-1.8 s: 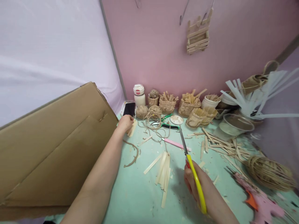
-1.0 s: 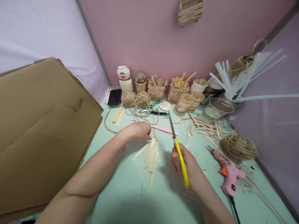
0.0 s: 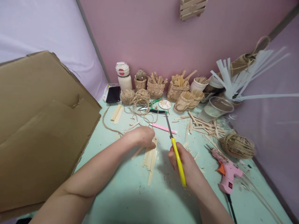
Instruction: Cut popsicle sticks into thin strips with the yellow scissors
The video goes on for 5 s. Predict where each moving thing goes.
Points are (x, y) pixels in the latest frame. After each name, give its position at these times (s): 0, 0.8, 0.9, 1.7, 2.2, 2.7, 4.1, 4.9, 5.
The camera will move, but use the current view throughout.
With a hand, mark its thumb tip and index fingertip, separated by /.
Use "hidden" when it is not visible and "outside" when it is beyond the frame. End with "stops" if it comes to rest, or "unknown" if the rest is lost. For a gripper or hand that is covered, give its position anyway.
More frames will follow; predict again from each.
yellow-handled scissors: (175, 146) (174, 145) (177, 143) (198, 140) (199, 140) (199, 140) (187, 137) stops
wooden popsicle stick: hidden (150, 151) (153, 151) (162, 154) (162, 150) (163, 150) (168, 136) stops
left hand: (154, 146)/(147, 143) (154, 139)/(152, 142) (157, 141)/(155, 143) (174, 147)/(172, 149) (174, 144)/(172, 143) (174, 144)/(173, 144) (169, 132)/(171, 135) stops
right hand: (166, 150)/(173, 157) (166, 149)/(174, 155) (166, 147)/(175, 152) (175, 140)/(185, 141) (176, 139)/(183, 141) (176, 139)/(184, 140) (172, 139)/(178, 138) (169, 139)/(175, 138) (169, 140)/(175, 138)

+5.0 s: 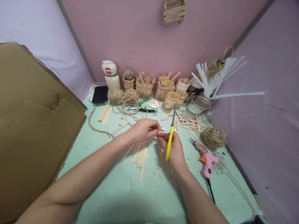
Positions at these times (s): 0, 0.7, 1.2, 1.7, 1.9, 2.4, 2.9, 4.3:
yellow-handled scissors: (171, 133) (186, 134) (188, 133) (189, 133) (183, 132) (165, 138) (162, 140) (163, 140)
wooden popsicle stick: (156, 135) (158, 135) (158, 145) (158, 146) (154, 140) (151, 133) (150, 135) (152, 137)
left hand: (157, 130)/(159, 133) (159, 132)/(160, 135) (160, 140)/(163, 142) (168, 137)/(166, 140) (165, 129)/(163, 131) (162, 119)/(158, 121) (159, 122)/(157, 121) (161, 124)/(158, 123)
right hand: (158, 137)/(163, 135) (167, 132)/(176, 136) (167, 133)/(175, 136) (169, 132)/(172, 136) (168, 132)/(171, 137) (155, 143)/(161, 144) (154, 144)/(158, 148) (156, 142)/(157, 148)

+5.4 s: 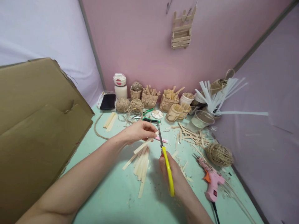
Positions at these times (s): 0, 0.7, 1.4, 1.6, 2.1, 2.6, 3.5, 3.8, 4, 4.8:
yellow-handled scissors: (164, 154) (164, 155) (160, 157) (174, 153) (197, 153) (195, 149) (168, 153) stops
wooden popsicle stick: (145, 144) (142, 137) (135, 134) (140, 138) (155, 160) (159, 159) (155, 144) (156, 146) (156, 147) (157, 150)
left hand: (158, 136)/(159, 136) (152, 135)/(152, 128) (144, 136)/(146, 126) (152, 138)/(151, 129) (167, 156)/(166, 152) (170, 153)/(169, 156) (163, 134)/(162, 134) (163, 136)/(162, 136) stops
right hand: (159, 155)/(161, 164) (159, 157)/(160, 165) (156, 161)/(161, 168) (161, 153)/(167, 158) (170, 153)/(180, 155) (172, 147)/(178, 151) (160, 155)/(160, 158) (159, 156)/(159, 161) stops

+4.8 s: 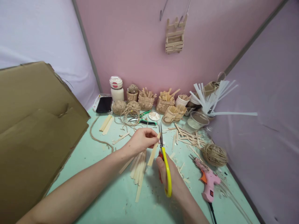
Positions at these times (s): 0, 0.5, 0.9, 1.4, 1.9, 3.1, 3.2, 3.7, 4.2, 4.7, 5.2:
yellow-handled scissors: (164, 155) (164, 155) (164, 155) (164, 155) (164, 155) (161, 158) (161, 158) (159, 161) (156, 164) (163, 155) (163, 156)
wooden popsicle stick: (154, 152) (154, 152) (153, 151) (153, 152) (152, 152) (140, 149) (139, 149) (133, 145) (130, 143) (129, 137) (101, 116)
left hand: (159, 140)/(160, 140) (160, 140)/(160, 139) (160, 139)/(160, 139) (161, 140)/(160, 140) (161, 140)/(159, 140) (150, 142)/(152, 141) (149, 141)/(151, 141) (144, 142)/(146, 142) (139, 143)/(141, 144) (140, 134)/(140, 135) (110, 109)/(108, 110)
right hand: (156, 156)/(157, 163) (155, 156)/(159, 163) (155, 156)/(158, 163) (155, 156)/(157, 163) (156, 157)/(157, 162) (155, 160)/(158, 169) (154, 161)/(158, 169) (153, 162)/(159, 173) (151, 167)/(159, 177) (157, 158)/(161, 167) (155, 159)/(160, 167)

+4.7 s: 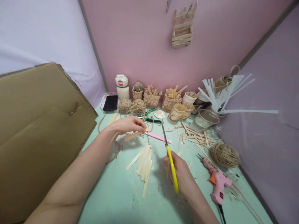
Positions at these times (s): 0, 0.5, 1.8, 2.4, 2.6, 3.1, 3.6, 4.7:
yellow-handled scissors: (169, 154) (169, 154) (174, 152) (174, 152) (173, 152) (182, 151) (190, 150) (170, 154)
wooden popsicle stick: (135, 135) (107, 113) (112, 122) stops
wooden popsicle stick: hidden hidden hidden (145, 159) (145, 158) (153, 167) (159, 161) (157, 148)
left hand: (146, 132)/(146, 133) (116, 107)/(115, 108) (147, 146)/(145, 143) (144, 148)/(147, 144) (148, 147)/(147, 144) (162, 155)/(166, 145) (169, 152)/(167, 153) (166, 135)/(164, 136)
right hand: (163, 157)/(168, 166) (161, 157)/(167, 166) (166, 155)/(165, 156) (166, 154)/(165, 156) (164, 153)/(166, 156) (166, 152)/(170, 151) (173, 149)/(176, 151) (161, 155)/(162, 161)

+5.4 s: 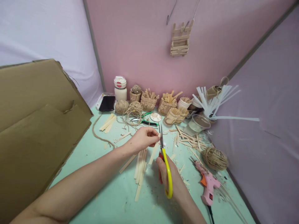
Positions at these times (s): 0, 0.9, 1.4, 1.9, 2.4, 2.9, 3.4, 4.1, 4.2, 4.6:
yellow-handled scissors: (164, 156) (165, 157) (165, 157) (164, 158) (163, 159) (160, 161) (157, 164) (181, 150) (186, 152) (198, 155)
wooden popsicle stick: (154, 151) (152, 153) (149, 150) (144, 145) (142, 141) (135, 137) (125, 137) (144, 144) (148, 148) (161, 154)
left hand: (162, 139)/(160, 139) (161, 139)/(159, 140) (159, 139)/(158, 140) (157, 138)/(156, 140) (154, 138)/(153, 140) (147, 138)/(146, 134) (138, 138)/(139, 132) (156, 143)/(154, 140) (160, 145)/(158, 144) (167, 151)/(166, 154)
right hand: (156, 156)/(157, 164) (157, 156)/(159, 165) (157, 157)/(160, 167) (156, 158)/(161, 169) (154, 160)/(160, 169) (153, 163)/(158, 172) (150, 167)/(158, 177) (162, 152)/(168, 155) (166, 151)/(173, 153) (174, 150)/(179, 153)

